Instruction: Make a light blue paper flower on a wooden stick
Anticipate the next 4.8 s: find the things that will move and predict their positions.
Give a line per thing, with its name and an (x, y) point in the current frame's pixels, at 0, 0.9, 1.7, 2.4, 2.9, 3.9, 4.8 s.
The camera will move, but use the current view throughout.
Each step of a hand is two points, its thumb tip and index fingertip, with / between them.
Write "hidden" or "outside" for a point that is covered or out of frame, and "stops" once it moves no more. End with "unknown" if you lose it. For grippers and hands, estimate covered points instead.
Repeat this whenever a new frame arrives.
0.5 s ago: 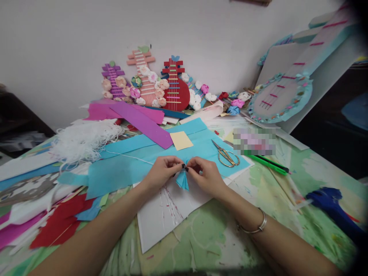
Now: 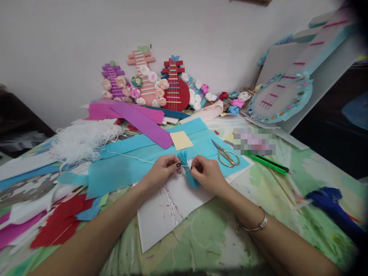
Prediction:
left hand: (184, 166)/(180, 169) (183, 162)/(180, 166) (182, 159)/(179, 163) (186, 165)/(180, 174) (187, 166)/(186, 170) (184, 174)/(183, 178) (183, 170)/(186, 161)
right hand: (194, 169)/(194, 171) (195, 170)/(194, 171) (191, 168)/(193, 158) (197, 171)/(192, 165) (190, 165)/(189, 160) (190, 172)/(194, 164) (191, 168)/(192, 155)

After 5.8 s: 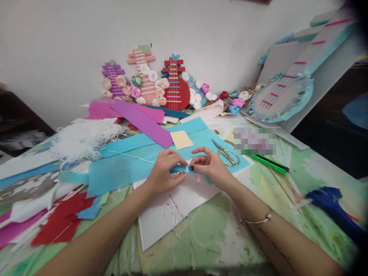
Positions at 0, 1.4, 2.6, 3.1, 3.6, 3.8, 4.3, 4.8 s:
left hand: (181, 171)/(187, 166) (183, 172)/(187, 169) (186, 164)/(184, 166) (187, 167)/(185, 167) (186, 170)/(184, 169) (183, 172)/(183, 170) (183, 172)/(181, 169) (188, 171)/(184, 168)
right hand: (192, 168)/(194, 154) (192, 170)/(190, 165) (191, 167)/(193, 164) (193, 167)/(189, 165) stops

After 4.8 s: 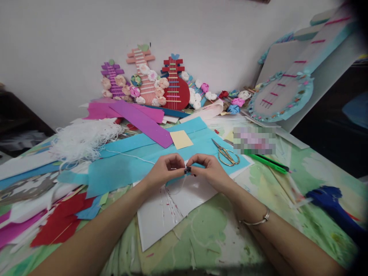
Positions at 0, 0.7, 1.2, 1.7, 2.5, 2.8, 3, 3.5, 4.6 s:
pleated light blue paper: (185, 172) (178, 160) (175, 152) (169, 147) (172, 150) (173, 150) (175, 151) (174, 150) (170, 150)
gold-handled scissors: (223, 152) (222, 150) (225, 145) (190, 177) (193, 176) (192, 176) (192, 175) (193, 175) (196, 173)
long white string: (148, 162) (142, 160) (134, 158) (130, 158) (132, 160) stops
left hand: (187, 171)/(184, 168) (181, 156)/(180, 157) (175, 153)/(174, 149) (170, 148)/(168, 144) (173, 150)/(172, 147) (174, 151)/(173, 148) (175, 152)/(174, 148) (174, 152)/(174, 148) (172, 151)/(170, 147)
right hand: (190, 169)/(189, 167) (227, 153)/(226, 148) (223, 149)/(227, 142) (188, 160)/(188, 184) (192, 157)/(191, 180) (193, 156)/(190, 180) (192, 156)/(191, 179) (193, 156)/(192, 178) (193, 158)/(193, 175)

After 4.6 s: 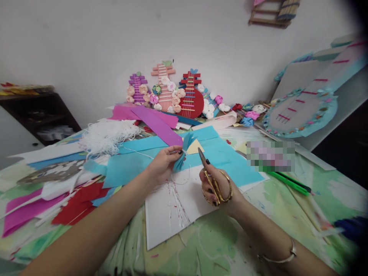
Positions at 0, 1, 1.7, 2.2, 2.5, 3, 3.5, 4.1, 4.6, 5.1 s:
pleated light blue paper: (183, 153) (182, 152) (182, 152) (183, 153) (193, 166) (190, 161) (191, 162) (197, 167) (198, 170) (198, 176)
gold-handled scissors: (210, 176) (200, 178) (200, 178) (207, 173) (210, 173) (219, 165) (221, 163) (216, 173) stops
left hand: (186, 153)/(184, 149) (185, 156)/(185, 150) (185, 157)/(185, 150) (187, 158)/(185, 152) (195, 169)/(196, 164) (194, 165)/(194, 163) (194, 164)/(192, 160) (198, 165)/(194, 164) (199, 169)/(194, 168) (196, 174)/(201, 175)
right hand: (206, 161)/(204, 179) (193, 177)/(200, 191) (192, 176)/(200, 191) (197, 172)/(199, 180) (198, 172)/(197, 168) (207, 166)/(209, 169) (213, 164)/(214, 162) (208, 171)/(202, 167) (204, 174)/(201, 177) (203, 176)/(202, 181)

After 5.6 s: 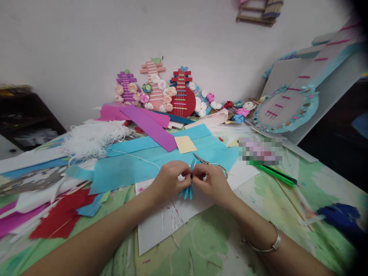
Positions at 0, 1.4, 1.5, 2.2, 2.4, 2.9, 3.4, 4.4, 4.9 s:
pleated light blue paper: (190, 178) (192, 166) (193, 166) (195, 167) (195, 168) (196, 170) (197, 171) (195, 173) (190, 164)
left hand: (187, 175)/(189, 179) (188, 164)/(188, 166) (188, 165)/(189, 167) (191, 170)/(191, 171) (190, 169)/(190, 172) (187, 168)/(191, 168) (189, 181)/(196, 159) (189, 179)/(197, 168) (183, 166)/(187, 163)
right hand: (196, 178)/(196, 183) (194, 166)/(192, 166) (195, 167)/(193, 166) (194, 167)/(195, 167) (195, 166)/(196, 169) (195, 168)/(192, 165) (196, 169)/(196, 161) (196, 171)/(195, 164) (213, 159)/(212, 157)

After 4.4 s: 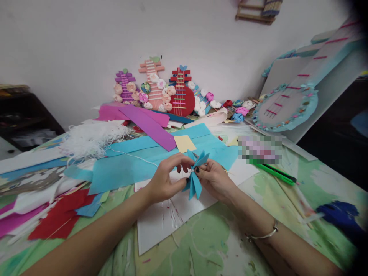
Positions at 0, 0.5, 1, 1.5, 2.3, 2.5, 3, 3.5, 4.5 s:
pleated light blue paper: (194, 172) (190, 163) (186, 160) (187, 160) (188, 169) (188, 170) (189, 173) (188, 173) (186, 176)
gold-handled scissors: hidden (210, 169) (209, 167) (208, 171) (204, 171) (204, 171) hidden hidden (206, 162)
left hand: (188, 178)/(196, 167) (183, 165)/(187, 162) (180, 162)/(183, 160) (181, 163)/(184, 160) (184, 169)/(188, 170) (184, 169)/(187, 170) (186, 172)/(189, 172) (185, 172)/(189, 172) (184, 176)/(185, 177)
right hand: (196, 170)/(194, 163) (213, 158)/(211, 156) (218, 172)/(220, 174) (210, 181)/(217, 189) (192, 175)/(190, 166) (194, 174)/(191, 163) (193, 173)/(192, 169) (191, 172)/(190, 172) (192, 175)/(189, 178)

